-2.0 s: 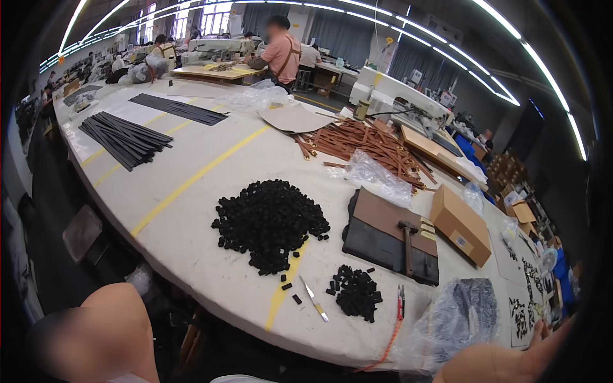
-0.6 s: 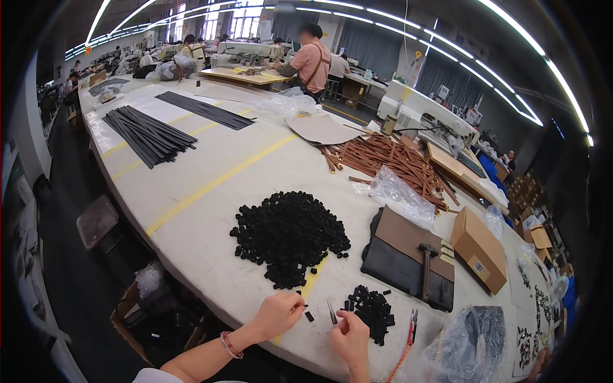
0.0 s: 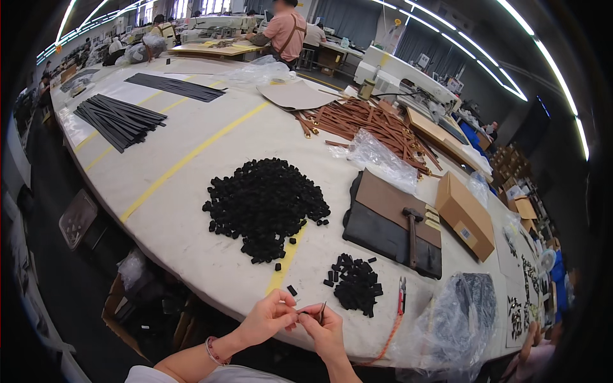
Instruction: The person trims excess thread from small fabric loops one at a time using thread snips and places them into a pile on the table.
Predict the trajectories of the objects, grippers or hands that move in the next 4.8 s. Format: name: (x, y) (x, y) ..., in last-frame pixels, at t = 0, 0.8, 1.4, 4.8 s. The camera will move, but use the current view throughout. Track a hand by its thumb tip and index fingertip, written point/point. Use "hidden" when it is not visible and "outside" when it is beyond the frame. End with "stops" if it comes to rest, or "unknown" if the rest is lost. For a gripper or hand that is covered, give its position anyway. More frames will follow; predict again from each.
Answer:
small black fabric loop: (299, 313) (300, 312) (297, 307) (288, 292)

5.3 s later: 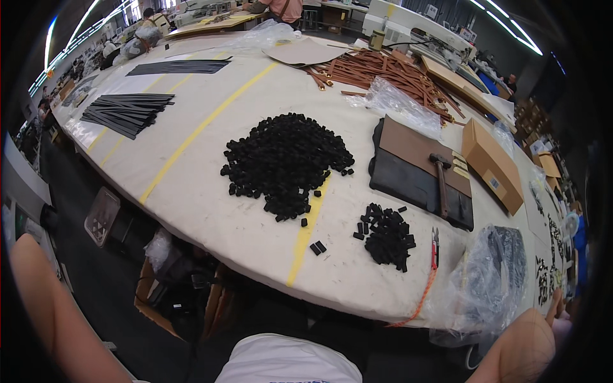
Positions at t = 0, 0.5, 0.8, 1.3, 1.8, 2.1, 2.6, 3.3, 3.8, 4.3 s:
metal tweezers: hidden (534, 342) (344, 251) (348, 255) (349, 274) (346, 282) (330, 300) (343, 276) (345, 280) (353, 279)
small black fabric loop: (321, 246) (321, 246) (321, 246) (321, 260) (325, 281) (326, 276) (328, 285) (321, 287) (327, 301) (323, 293)

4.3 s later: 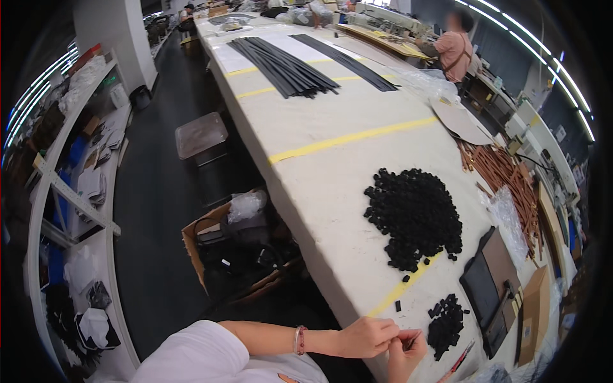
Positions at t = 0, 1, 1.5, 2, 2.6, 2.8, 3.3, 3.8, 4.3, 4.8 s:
metal tweezers: (407, 343) (385, 336) (382, 338) (381, 341) (385, 331) (384, 337) (384, 340) (403, 329) (401, 328) (403, 333)
small black fabric loop: (386, 342) (394, 327) (391, 330) (388, 335) (390, 325) (390, 331) (391, 335) (407, 322) (406, 320) (402, 325)
left hand: (389, 339)/(389, 336) (382, 325)/(389, 325) (381, 328)/(387, 329) (380, 332)/(384, 335) (380, 320)/(386, 320) (382, 325)/(387, 329) (383, 331)/(387, 334) (391, 323)/(394, 325) (394, 323)/(395, 324) (391, 326)/(390, 331)
right hand: (395, 335)/(397, 335) (386, 341)/(379, 335) (383, 342)/(379, 336) (382, 347)/(376, 343) (386, 337)/(386, 333) (386, 342)/(381, 337) (386, 346)/(379, 343) (402, 332)/(407, 328) (399, 329)/(405, 326) (395, 331)/(401, 324)

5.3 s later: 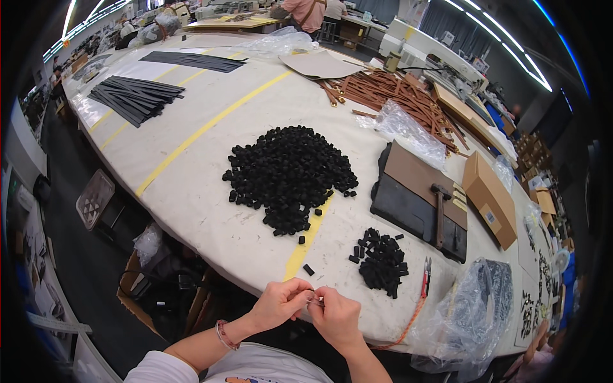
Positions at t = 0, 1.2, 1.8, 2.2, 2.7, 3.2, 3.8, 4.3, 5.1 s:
metal tweezers: (317, 303) (338, 288) (328, 304) (339, 291) (330, 293) (321, 293) (318, 300) (319, 311) (335, 295)
small black fabric loop: (308, 270) (317, 284) (319, 292) (316, 304) (315, 300) (312, 293) (311, 296) (314, 305) (330, 290)
small black fabric loop: (315, 295) (286, 239) stops
left hand: (310, 295)/(311, 294) (306, 281)/(308, 283) (316, 295)/(314, 298) (312, 303)/(312, 302) (313, 304)/(312, 302) (308, 291)/(311, 288) (306, 294)/(313, 293) (309, 303)/(317, 302) (319, 290)/(326, 298)
right hand: (315, 298)/(319, 295) (318, 290)/(319, 287) (322, 295)/(325, 293) (321, 302)/(321, 298) (319, 300)/(323, 300) (325, 301)/(317, 303) (323, 306)/(314, 308) (324, 314)/(321, 318) (336, 296)/(340, 294)

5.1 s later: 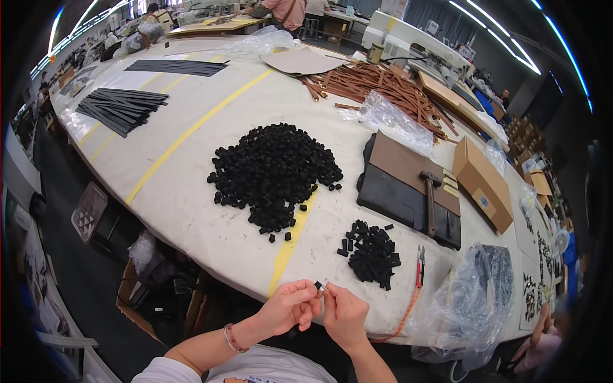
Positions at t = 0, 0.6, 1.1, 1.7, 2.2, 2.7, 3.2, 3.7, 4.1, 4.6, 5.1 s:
metal tweezers: (325, 290) (315, 287) (336, 253) (331, 285) (329, 294) (333, 290) (331, 293) (318, 289) (315, 295) (313, 297) (326, 286)
small black fabric loop: (318, 285) (311, 279) (292, 238) stops
small black fabric loop: (342, 252) (342, 252) (340, 252) (312, 288) (316, 287) (312, 297) (314, 297) (309, 289) (309, 290) (308, 292) (318, 283)
left hand: (308, 285)/(315, 294) (306, 282)/(304, 277) (293, 251)/(285, 248) (309, 283)/(310, 284) (311, 292)/(308, 291) (308, 299)/(308, 298) (312, 300)/(310, 297) (306, 289)/(310, 283) (305, 289)/(313, 288) (305, 293)/(314, 291) (306, 281)/(315, 293)
right hand: (326, 291)/(330, 289) (315, 291)/(314, 293) (349, 258)/(350, 258) (317, 290)/(315, 289) (320, 290)/(323, 286) (317, 298)/(317, 291) (318, 296)/(322, 295) (321, 295)/(318, 296) (319, 299)/(316, 301) (318, 302)/(319, 302) (326, 290)/(330, 286)

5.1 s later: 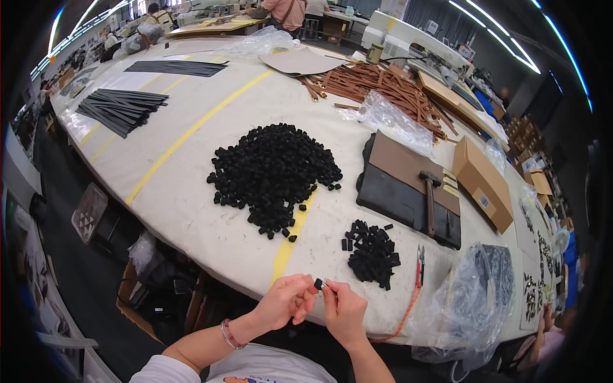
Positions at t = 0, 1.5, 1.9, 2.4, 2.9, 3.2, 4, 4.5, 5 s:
metal tweezers: (327, 286) (335, 294) (334, 291) (331, 294) (327, 314) (333, 302) (336, 290) (329, 293) (314, 292)
small black fabric loop: (318, 283) (275, 244) stops
small black fabric loop: (344, 244) (308, 282) (317, 283) (317, 286) (314, 298) (317, 294) (316, 302) (307, 286) (309, 289)
left hand: (307, 281)/(315, 293) (301, 275)/(303, 283) (310, 283)/(313, 289) (312, 291)/(308, 290) (310, 293)/(310, 297) (315, 298)/(314, 298) (311, 302)/(309, 300) (305, 284)/(305, 283) (304, 288)/(312, 285)
right hand: (326, 290)/(330, 286) (316, 291)/(319, 282) (318, 289)/(317, 284) (321, 291)/(323, 288) (320, 299)/(320, 294) (323, 297)/(324, 295) (322, 302)/(323, 297) (318, 294)/(322, 291) (317, 297)/(318, 300)

